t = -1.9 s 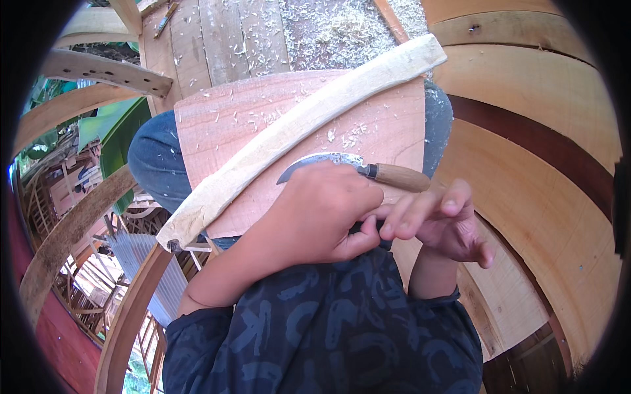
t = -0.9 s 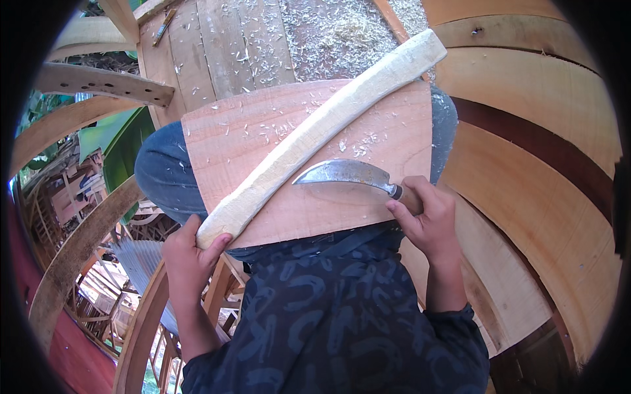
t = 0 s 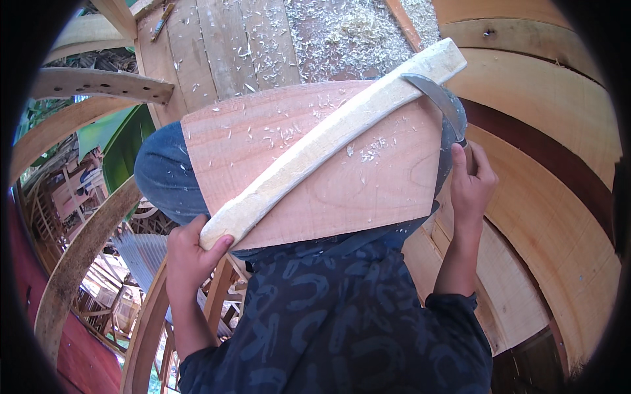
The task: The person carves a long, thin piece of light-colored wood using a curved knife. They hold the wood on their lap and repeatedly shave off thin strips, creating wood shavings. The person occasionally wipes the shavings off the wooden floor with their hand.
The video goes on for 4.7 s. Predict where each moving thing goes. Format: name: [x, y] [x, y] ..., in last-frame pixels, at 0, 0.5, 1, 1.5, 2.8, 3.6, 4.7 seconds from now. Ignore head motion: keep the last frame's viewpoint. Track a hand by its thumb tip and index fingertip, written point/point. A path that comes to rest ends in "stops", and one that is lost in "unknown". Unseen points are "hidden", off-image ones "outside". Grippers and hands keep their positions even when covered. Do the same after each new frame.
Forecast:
long pale wooden stick: [327, 136] [331, 136] [329, 135] [332, 126] [308, 135] [327, 141] [324, 145]
curved knife with wooden handle: [451, 110] [403, 137] [399, 145] [402, 144] [369, 119] [345, 144] [350, 130]
left hand: [232, 236]/[208, 235] [232, 233]/[215, 228] [231, 231]/[214, 224] [219, 246]/[219, 232] [237, 249]/[241, 263] [263, 264]/[264, 272] [263, 264]/[263, 276]
right hand: [445, 147]/[458, 147] [416, 165]/[432, 160] [416, 166]/[431, 164] [411, 178]/[421, 172] [374, 136]/[408, 144] [347, 160]/[385, 162] [362, 132]/[400, 141]

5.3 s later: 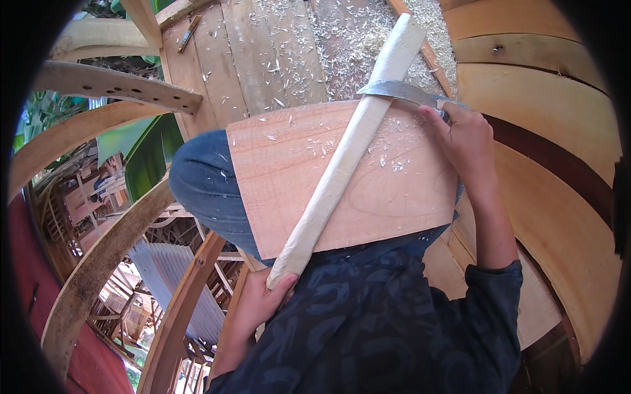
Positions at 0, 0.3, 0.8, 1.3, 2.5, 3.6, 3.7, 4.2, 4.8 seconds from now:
long pale wooden stick: [351, 150] [347, 147] [343, 146] [341, 150] [349, 159] [354, 163] [355, 161] [353, 162] [351, 166]
curved knife with wooden handle: [418, 96] [448, 66] [402, 81] [389, 104] [379, 183] [385, 166] [389, 155] [385, 167] [479, 82]
left hand: [295, 275]/[290, 284] [295, 275]/[292, 285] [294, 278]/[290, 283] [294, 279]/[290, 288] [293, 284]/[290, 284] [303, 286]/[299, 273] [305, 286]/[300, 273] [300, 284]/[300, 288] [297, 285]/[298, 290]
right hand: [416, 111]/[442, 125] [433, 92]/[454, 114] [405, 93]/[435, 110] [392, 117]/[420, 126] [381, 200]/[409, 198] [382, 181]/[419, 179] [389, 171]/[426, 171] [389, 185]/[419, 184] [474, 99]/[486, 130]

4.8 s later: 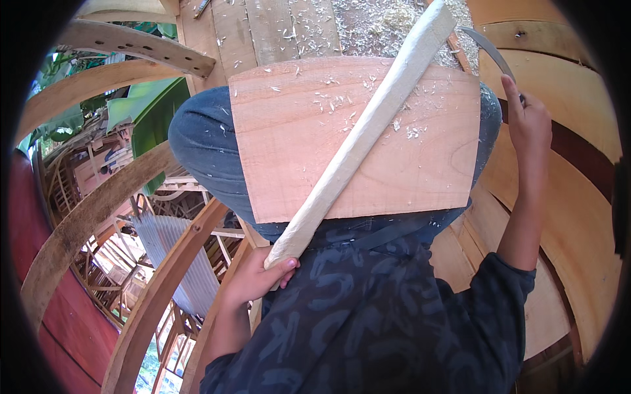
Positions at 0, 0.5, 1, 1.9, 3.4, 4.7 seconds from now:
long pale wooden stick: [363, 136] [360, 125] [359, 136] [376, 133] [373, 147] [385, 133]
curved knife with wooden handle: [499, 59] [452, 65] [408, 128] [451, 84] [420, 122] [449, 95]
left hand: [294, 259]/[295, 265] [300, 258]/[299, 264] [303, 250]/[308, 260] [316, 246]/[322, 257] [320, 248]/[323, 257] [322, 248]/[313, 250]
right hand: [494, 73]/[507, 111] [450, 80]/[479, 108] [427, 149]/[442, 150] [468, 107]/[482, 118] [445, 134]/[457, 138] [469, 115]/[482, 124]

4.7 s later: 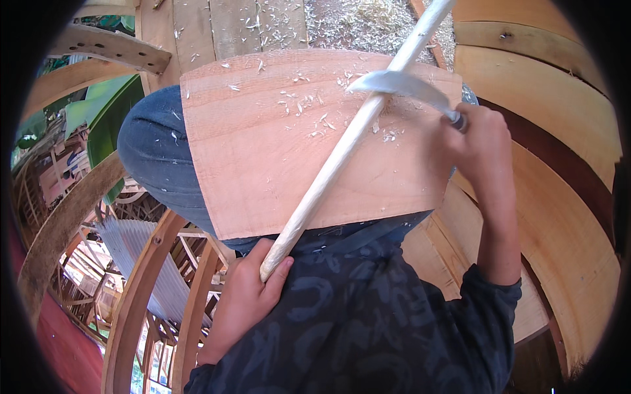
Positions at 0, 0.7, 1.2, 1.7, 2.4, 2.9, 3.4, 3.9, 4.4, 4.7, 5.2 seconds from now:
long pale wooden stick: [355, 132] [350, 121] [345, 121] [339, 115] [329, 117] [331, 120] [328, 121] [334, 125] stops
curved knife with wooden handle: [426, 93] [455, 57] [406, 60] [410, 32] [417, 57] [388, 81] [423, 76] [472, 71] [455, 86] [492, 88] [446, 131]
left hand: [289, 259]/[279, 260] [288, 260]/[278, 259] [288, 260]/[277, 257] [284, 259]/[273, 256] [266, 273]/[264, 257] [264, 274]/[263, 266] [255, 276]/[257, 272] [246, 268]/[237, 266] [248, 268]/[238, 271] [249, 267]/[243, 265] [263, 270]/[241, 256]
right hand: [447, 115]/[460, 124] [463, 84]/[470, 101] [430, 82]/[442, 89] [436, 64]/[450, 70] [435, 96]/[440, 98] [419, 110]/[426, 110] [432, 121]/[435, 117] [464, 114]/[457, 100] [453, 133]/[446, 115] [479, 117]/[472, 104] [437, 162]/[440, 145]

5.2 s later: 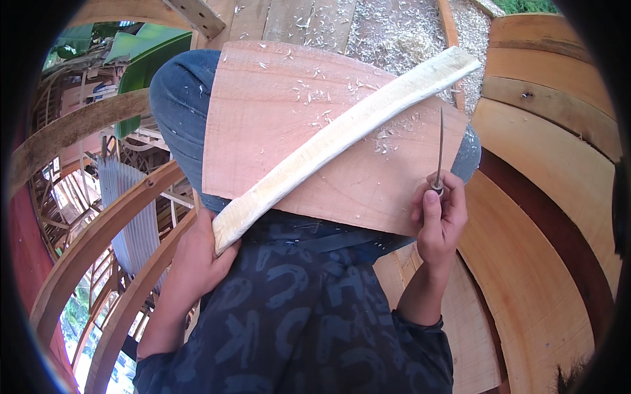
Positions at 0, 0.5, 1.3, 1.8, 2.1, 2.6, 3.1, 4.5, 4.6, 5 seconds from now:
long pale wooden stick: [337, 136] [346, 139] [351, 139] [350, 141] [348, 141] [345, 138] [348, 138] [347, 129] stops
curved knife with wooden handle: [440, 163] [368, 173] [371, 172] [421, 162] [406, 157] [366, 170] [374, 166] [378, 143] [382, 140] [392, 145]
left hand: [232, 241]/[217, 221] [241, 242]/[225, 219] [245, 241]/[228, 209] [238, 238]/[230, 206] [233, 238]/[232, 204] [229, 239]/[234, 214] [232, 239]/[240, 217] [230, 244]/[228, 230] stops
right hand: [423, 189]/[430, 175] [374, 198]/[387, 186] [379, 202]/[393, 190] [423, 192]/[435, 185] [407, 185]/[422, 176] [370, 197]/[386, 185] [381, 192]/[396, 180] [386, 171]/[401, 160] [391, 166]/[406, 156] [398, 171]/[412, 159]

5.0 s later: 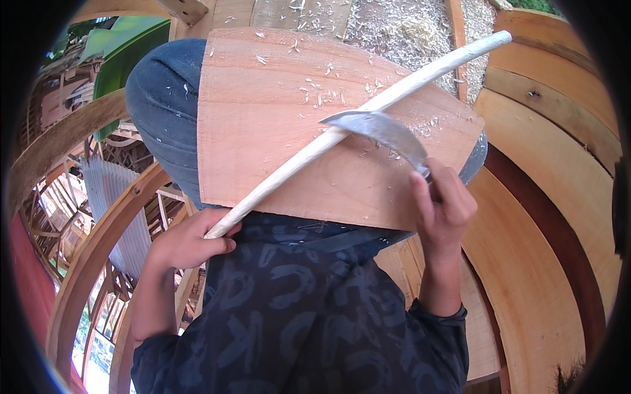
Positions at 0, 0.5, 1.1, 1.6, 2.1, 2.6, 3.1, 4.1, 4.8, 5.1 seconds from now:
long pale wooden stick: [353, 118] [354, 121] [361, 116] [357, 115] [363, 124] [367, 128] [360, 130] [368, 136] [373, 135] [374, 136]
curved knife with wooden handle: [404, 144] [487, 116] [439, 116] [479, 99] [487, 111] [446, 132] [511, 125] [431, 142] [439, 143] [517, 133]
left hand: [231, 250]/[232, 237] [232, 249]/[228, 240] [231, 248]/[229, 234] [239, 244]/[235, 228] [240, 243]/[236, 221] [241, 242]/[235, 213] [250, 244]/[232, 212] [269, 240]/[243, 219] [264, 237]/[244, 214] [270, 240]/[246, 218]
right hand: [410, 171]/[425, 160] [472, 148]/[481, 145] [438, 147]/[451, 142] [472, 134]/[478, 132] [487, 142]/[489, 141] [451, 159]/[459, 155] [504, 149]/[505, 150] [435, 171]/[447, 164] [444, 172]/[453, 169] [506, 155]/[504, 157]

